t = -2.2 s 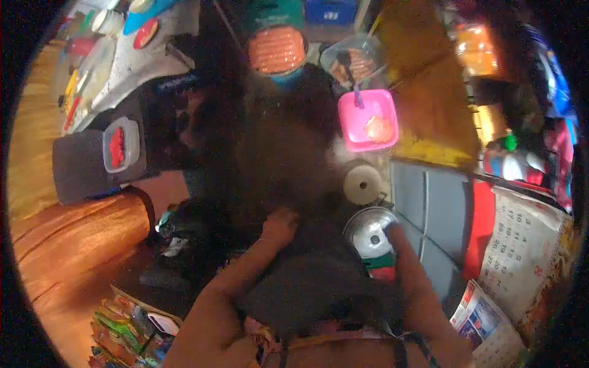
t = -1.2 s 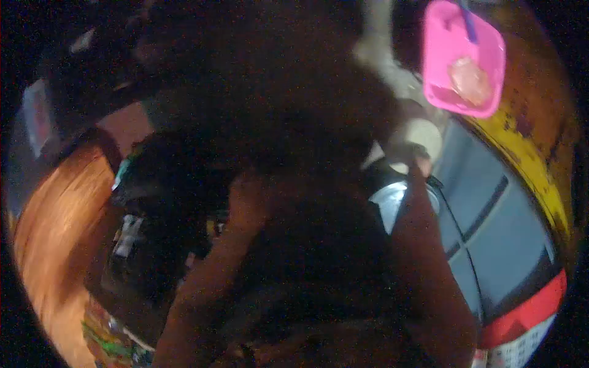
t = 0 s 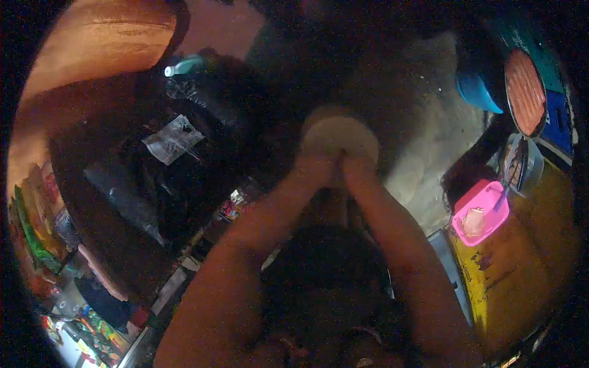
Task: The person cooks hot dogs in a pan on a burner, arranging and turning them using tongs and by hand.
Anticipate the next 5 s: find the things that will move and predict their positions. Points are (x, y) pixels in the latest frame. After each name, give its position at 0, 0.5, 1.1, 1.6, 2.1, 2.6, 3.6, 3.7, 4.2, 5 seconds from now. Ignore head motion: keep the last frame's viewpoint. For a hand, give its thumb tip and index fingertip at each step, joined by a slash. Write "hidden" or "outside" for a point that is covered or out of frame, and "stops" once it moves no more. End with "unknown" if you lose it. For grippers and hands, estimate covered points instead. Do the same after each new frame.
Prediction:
round beige plastic stool: (340, 147) (295, 119) (295, 119) (307, 130) (337, 140) hidden hidden hidden hidden hidden
left hand: (337, 161)/(337, 150) (296, 136)/(290, 130) (311, 138)/(303, 121) (321, 175)/(317, 158) (351, 204)/(353, 186) (431, 169)/(426, 144) (424, 152)/(423, 148) (440, 141)/(440, 138) (460, 132)/(465, 131) (443, 114)/(463, 119)
right hand: (346, 161)/(347, 160) (305, 132)/(307, 129) (381, 201)/(383, 198) (387, 243)/(390, 239) (394, 284)/(393, 276) (432, 256)/(436, 255) (427, 152)/(432, 141) (434, 152)/(438, 141) (453, 151)/(460, 143) (449, 141)/(456, 138)

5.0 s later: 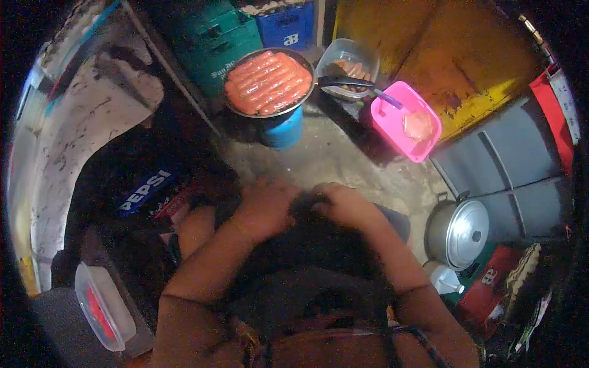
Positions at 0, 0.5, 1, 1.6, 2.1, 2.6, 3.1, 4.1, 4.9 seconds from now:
left hand: (289, 221)/(295, 192) (287, 223)/(290, 201) (303, 226)/(308, 200) (295, 230)/(298, 202) (296, 232)/(299, 201) (307, 223)/(310, 196) (297, 239)/(298, 211) (108, 299)/(88, 296) unknown
right hand: (319, 208)/(317, 195) (319, 195)/(320, 182) (321, 196)/(316, 183) (333, 182)/(331, 171) (411, 248)/(409, 249) (395, 274)/(395, 274) (400, 256)/(402, 253) (337, 192)/(333, 178) (342, 202)/(342, 185)

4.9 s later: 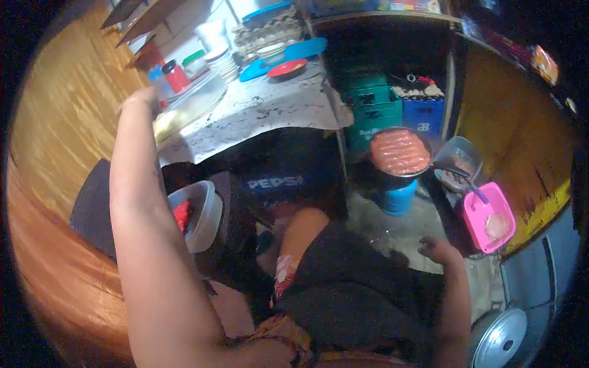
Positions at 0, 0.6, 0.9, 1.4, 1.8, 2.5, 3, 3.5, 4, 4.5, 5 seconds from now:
metal tongs with red handle: (150, 81) (142, 60) (258, 53) (398, 133) (378, 168) (387, 162) (387, 165) (386, 170) (385, 170) (384, 151) (379, 162)
left hand: (157, 102)/(155, 103) (133, 91)/(137, 96) (241, 77)/(264, 81) (382, 166)/(374, 164) (360, 179)/(356, 170) (364, 167)/(364, 159) (361, 170)/(360, 166) (360, 175)/(360, 169) (361, 180)/(358, 170) (359, 171)/(352, 165) (353, 170)/(350, 164)

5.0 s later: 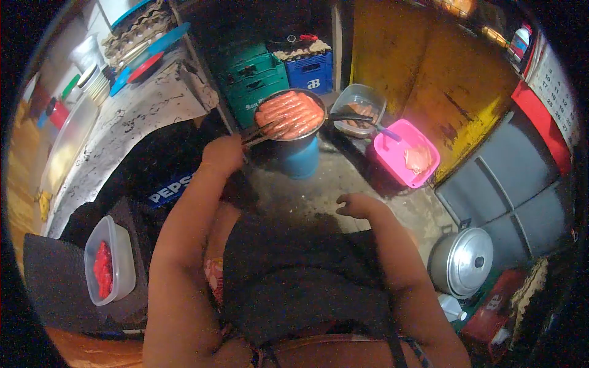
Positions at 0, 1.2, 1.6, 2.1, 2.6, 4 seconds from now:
left hand: (237, 151)/(233, 145) (228, 152)/(227, 150) (243, 144)/(241, 143) (236, 153)/(234, 149) (237, 151)/(236, 148) (254, 155)/(245, 156)

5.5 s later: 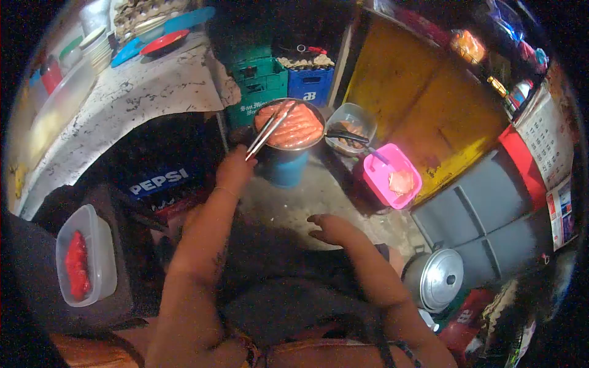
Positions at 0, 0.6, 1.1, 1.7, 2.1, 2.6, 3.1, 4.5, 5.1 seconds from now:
metal tongs with red handle: (269, 130) (302, 121) (308, 126) (315, 120) (319, 119) (314, 117) (297, 120) (281, 125) (292, 124)
pink hot dog: hidden hidden hidden hidden (323, 117) (318, 117) (315, 111) (295, 111) (302, 106)
left hand: (252, 161)/(245, 156) (285, 119)/(281, 117) (289, 114)/(288, 111) (309, 104)/(306, 103) (310, 107)/(309, 105) (299, 114)/(297, 111) (276, 127)/(276, 120) (261, 140)/(253, 133) (278, 143)/(270, 145)
right hand: (313, 235)/(310, 223) (311, 231)/(306, 217) (318, 234)/(315, 220) (324, 233)/(321, 219) (323, 232)/(319, 216) stops

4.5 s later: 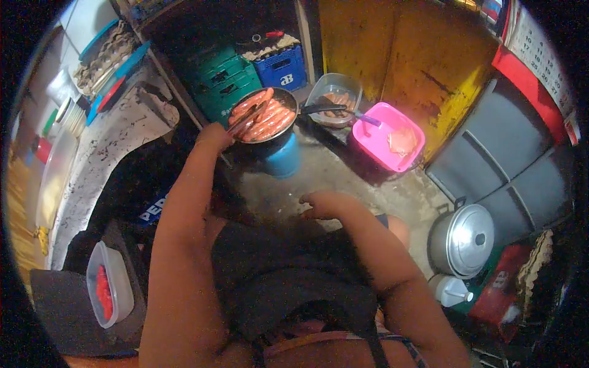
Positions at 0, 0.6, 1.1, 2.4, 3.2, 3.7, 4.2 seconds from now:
metal tongs with red handle: (245, 121) (253, 116) (276, 120) (231, 127) (212, 130) (239, 151) (239, 143)
pink hot dog: (259, 101) (263, 94) (278, 99) stops
left hand: (229, 141)/(221, 136) (243, 139)/(238, 143) (282, 127)/(277, 134) (232, 158)/(224, 157) (216, 160)/(210, 162) (225, 174)/(220, 167) (222, 156)/(224, 152)
right hand: (305, 219)/(303, 201) (305, 219)/(303, 203) (305, 218)/(303, 203) (312, 223)/(312, 209) (299, 228)/(299, 214) stops

